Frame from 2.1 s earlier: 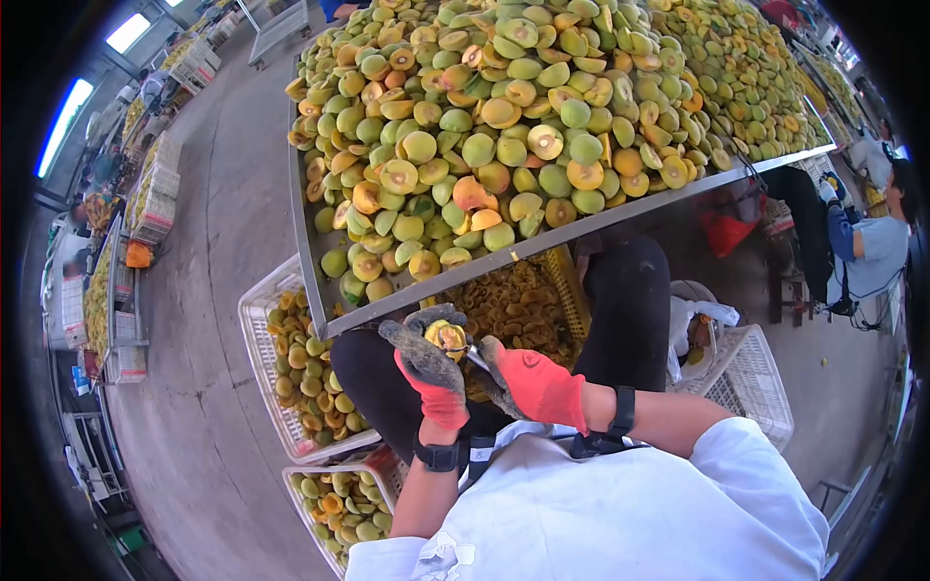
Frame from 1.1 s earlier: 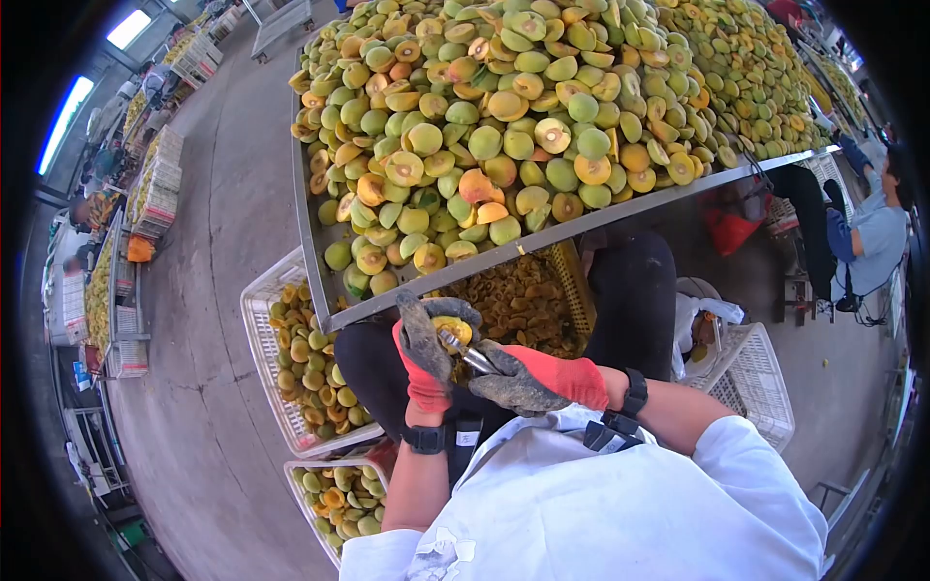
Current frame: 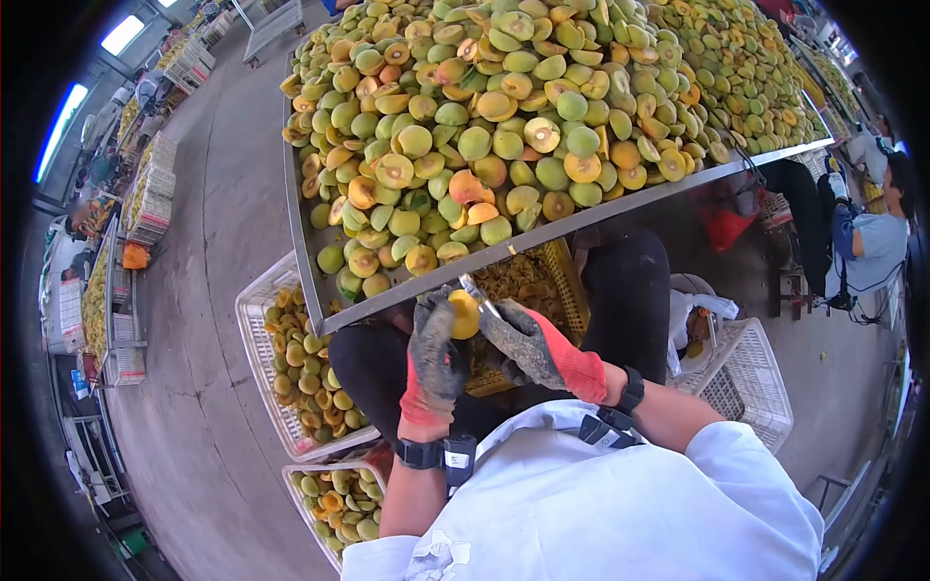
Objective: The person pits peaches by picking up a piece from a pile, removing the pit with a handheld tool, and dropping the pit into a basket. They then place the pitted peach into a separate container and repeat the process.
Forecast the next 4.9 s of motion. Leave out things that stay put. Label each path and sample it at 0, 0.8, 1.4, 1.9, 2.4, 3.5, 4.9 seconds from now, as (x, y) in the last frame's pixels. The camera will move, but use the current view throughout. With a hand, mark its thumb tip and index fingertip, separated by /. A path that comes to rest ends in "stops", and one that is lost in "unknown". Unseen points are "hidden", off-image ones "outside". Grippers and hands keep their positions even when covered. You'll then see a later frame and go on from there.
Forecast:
metal loop pitting tool: (478, 296) (485, 316) (508, 274) (521, 289) (451, 313) (466, 343) (479, 366)
yellow-green peach half: (363, 261) (363, 261) (363, 261) (357, 254) (377, 310) (433, 320) hidden
left hand: (439, 312)/(443, 288) (455, 331)/(445, 310) (277, 369)/(261, 356) (369, 258)/(351, 247) (363, 295)/(386, 282) (395, 317)/(435, 291) (396, 292)/(429, 286)
right hand: (489, 319)/(487, 330) (510, 342)/(502, 327) (521, 266)/(498, 275) (525, 292)/(513, 297) (460, 338)/(458, 325) (470, 364)/(467, 373) (563, 430)/(436, 395)

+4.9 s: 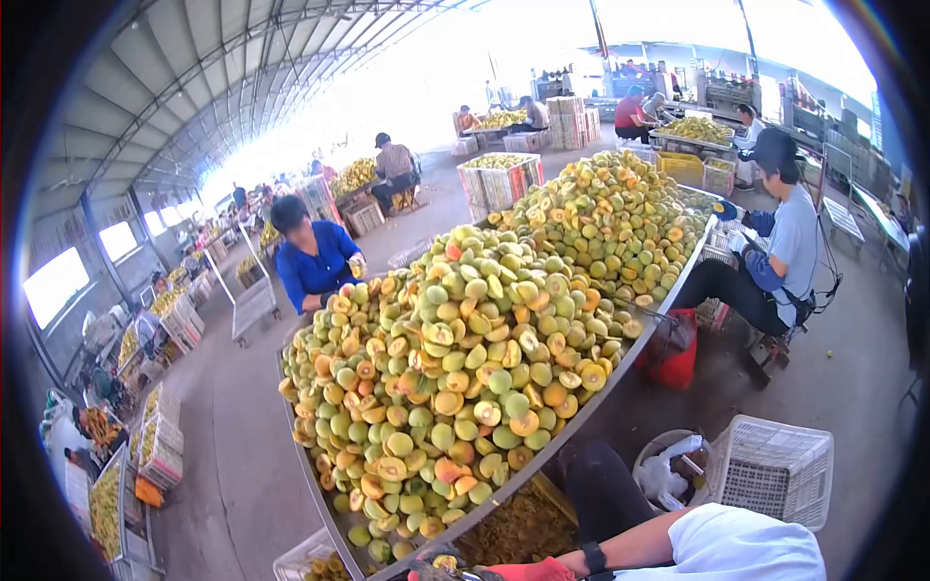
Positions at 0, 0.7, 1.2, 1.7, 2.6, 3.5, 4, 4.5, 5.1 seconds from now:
metal loop pitting tool: (472, 575) outside outside outside outside (561, 531) (530, 565) (521, 562) (526, 541)
yellow-green peach half: hidden hidden hidden (501, 572) (527, 571) (544, 573) outside (498, 579) hidden
left hand: (416, 550)/(439, 542) (424, 549)/(450, 551) (461, 558)/(473, 562) (455, 562)/(492, 555) (479, 557)/(518, 553) (539, 570)/(529, 553) outside/(506, 568) (503, 575)/(496, 564) outside
right hand: outside outside outside outside outside (566, 546)/(562, 550) (549, 580)/(542, 574) (537, 570)/(534, 567) (542, 533)/(530, 539)

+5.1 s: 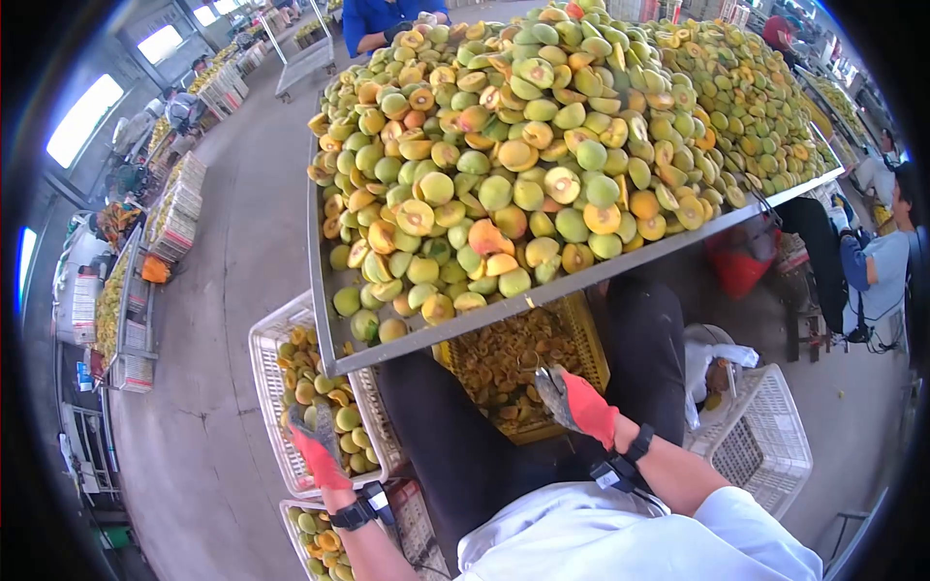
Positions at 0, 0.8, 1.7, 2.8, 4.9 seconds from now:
metal loop pitting tool: (541, 372) (548, 371) (518, 406) (521, 426) (514, 381)
orange-yellow peach half: hidden (373, 289) (497, 394) (503, 398) (460, 357)
left hand: (309, 409)/(298, 401) (379, 292)/(364, 276) (441, 368)/(499, 367) (475, 399)/(504, 373) (454, 353)/(449, 337)
right hand: (562, 370)/(547, 371) (567, 370)/(545, 381) (525, 435)/(524, 415) (523, 443)/(516, 448) (540, 405)/(531, 423)

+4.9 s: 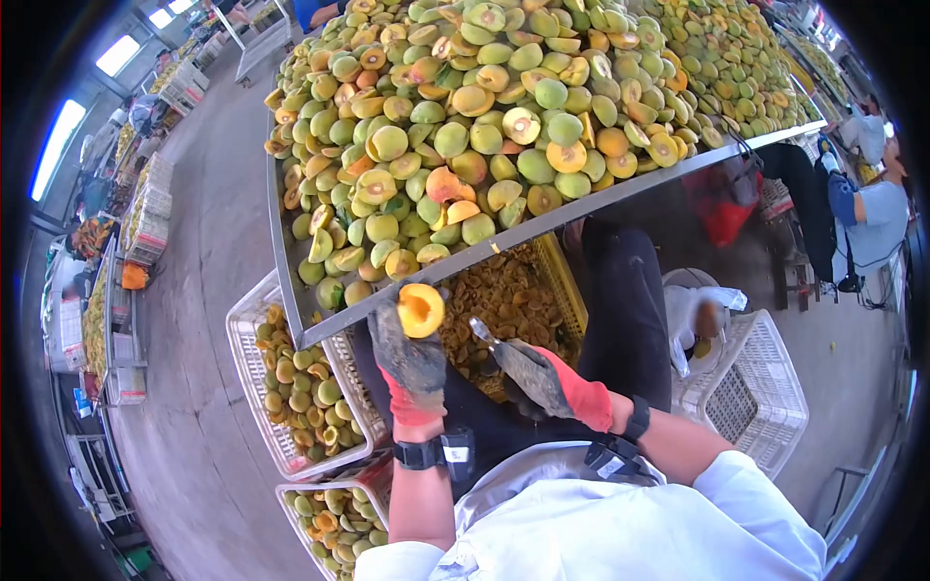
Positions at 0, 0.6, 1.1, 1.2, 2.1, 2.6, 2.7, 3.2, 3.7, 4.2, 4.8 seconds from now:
metal loop pitting tool: (482, 333) (497, 339) (523, 308) (523, 314) (522, 315) (487, 332) (476, 350) (476, 366) (477, 373) (475, 377) (470, 378)
orange-yellow peach half: (420, 309) (462, 342) (453, 360) (400, 365) hidden hidden hidden hidden hidden hidden hidden
yellow-green peach half: hidden hidden hidden hidden (358, 212) (424, 323) (443, 338) (447, 352) (450, 350) stops
left hand: (411, 306)/(406, 290) (465, 342)/(460, 317) (449, 358)/(438, 335) (398, 365)/(387, 341) (347, 206)/(343, 191) (380, 303)/(420, 290) (384, 311)/(441, 304) (387, 322)/(448, 319) (409, 348)/(449, 320) (395, 317)/(462, 321) (402, 317)/(457, 322)
right hand: (513, 356)/(505, 377) (506, 359)/(504, 347) (529, 318)/(520, 328) (537, 310)/(522, 322) (543, 313)/(524, 327) (493, 360)/(494, 346) (488, 362)/(472, 355) (484, 375)/(470, 381) (485, 385)/(470, 408) (482, 385)/(471, 407) (471, 411)/(467, 400)

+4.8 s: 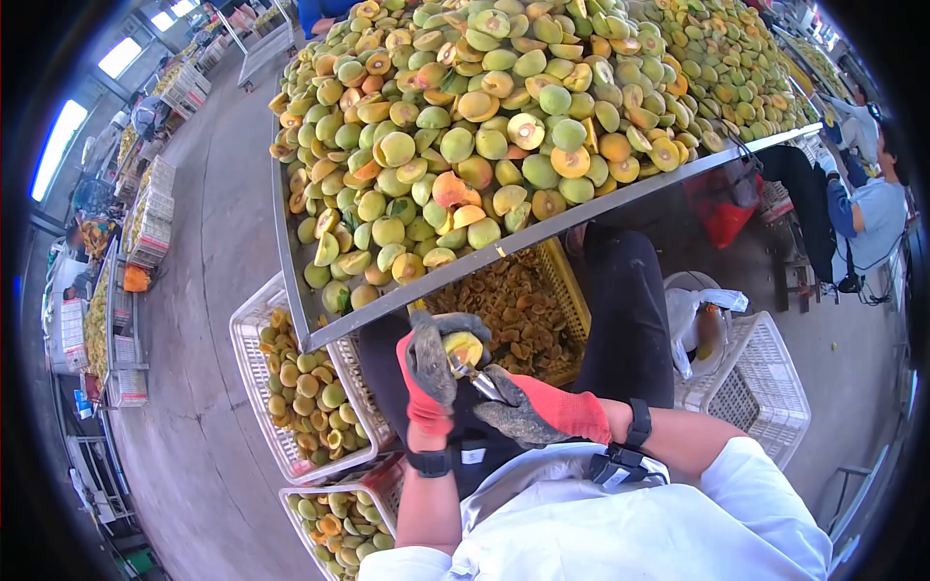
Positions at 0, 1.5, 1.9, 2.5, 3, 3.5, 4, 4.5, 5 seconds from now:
metal loop pitting tool: (478, 379) (496, 365) (504, 311) (491, 340) (524, 320) (528, 319) (507, 323) (493, 348) (490, 372)
yellow-green peach half: (462, 350) (390, 319) (465, 347) (459, 355) hidden hidden hidden hidden hidden
pale yellow-green peach half: (327, 250) (327, 250) (327, 250) (327, 250) (327, 250) (341, 249) (367, 306) (453, 342) (456, 372)
left hand: (412, 319)/(465, 324) (358, 322)/(376, 295) (462, 347)/(454, 320) (461, 358)/(452, 339) (289, 357)/(262, 352) (337, 252)/(311, 248) (326, 296)/(373, 278) (435, 321)/(452, 303) (392, 341)/(458, 331)
right hand: (479, 412)/(475, 401) (495, 388)/(498, 392) (507, 328)/(504, 340) (512, 345)/(507, 355) (537, 313)/(516, 329) (536, 316)/(525, 332) (508, 355)/(509, 332) (515, 369)/(501, 367) (514, 394)/(511, 378)

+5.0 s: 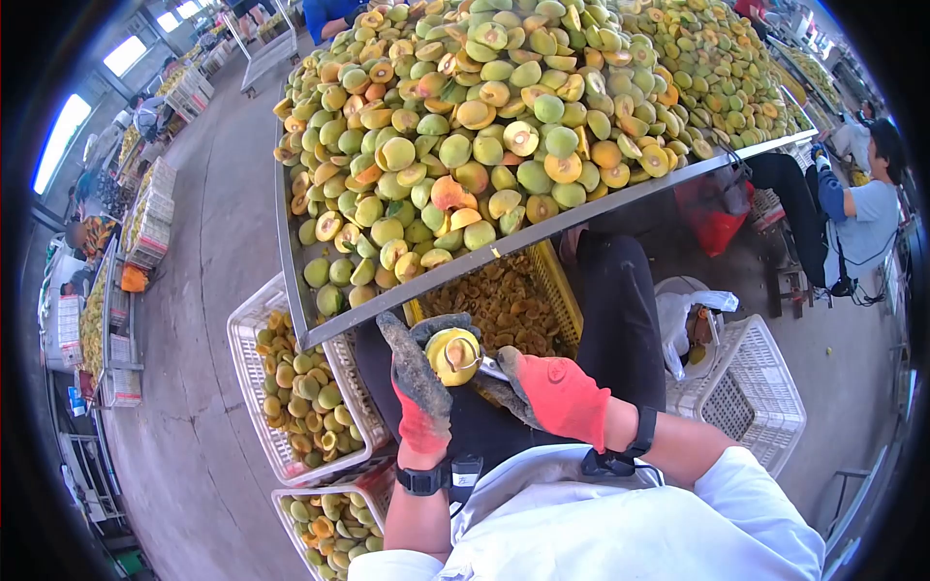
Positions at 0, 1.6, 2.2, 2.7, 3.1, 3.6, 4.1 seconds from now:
metal loop pitting tool: (484, 365) (494, 334) (489, 340) (474, 372) (466, 379) (466, 383) (472, 370)
pale yellow-green peach half: (452, 356) (426, 322) (430, 312) (430, 351) (431, 358) (428, 352) (453, 332)
left hand: (390, 329)/(454, 323) (382, 321)/(422, 296) (393, 319)/(415, 299) (387, 336)/(392, 309) (384, 340)/(387, 323) (393, 354)/(420, 327) (442, 341)/(451, 321)
right hand: (507, 386)/(505, 370) (496, 359)/(489, 360) (486, 374)/(490, 371) (486, 399)/(493, 383) (483, 404)/(486, 388) (473, 414)/(475, 393) (488, 369)/(476, 408)

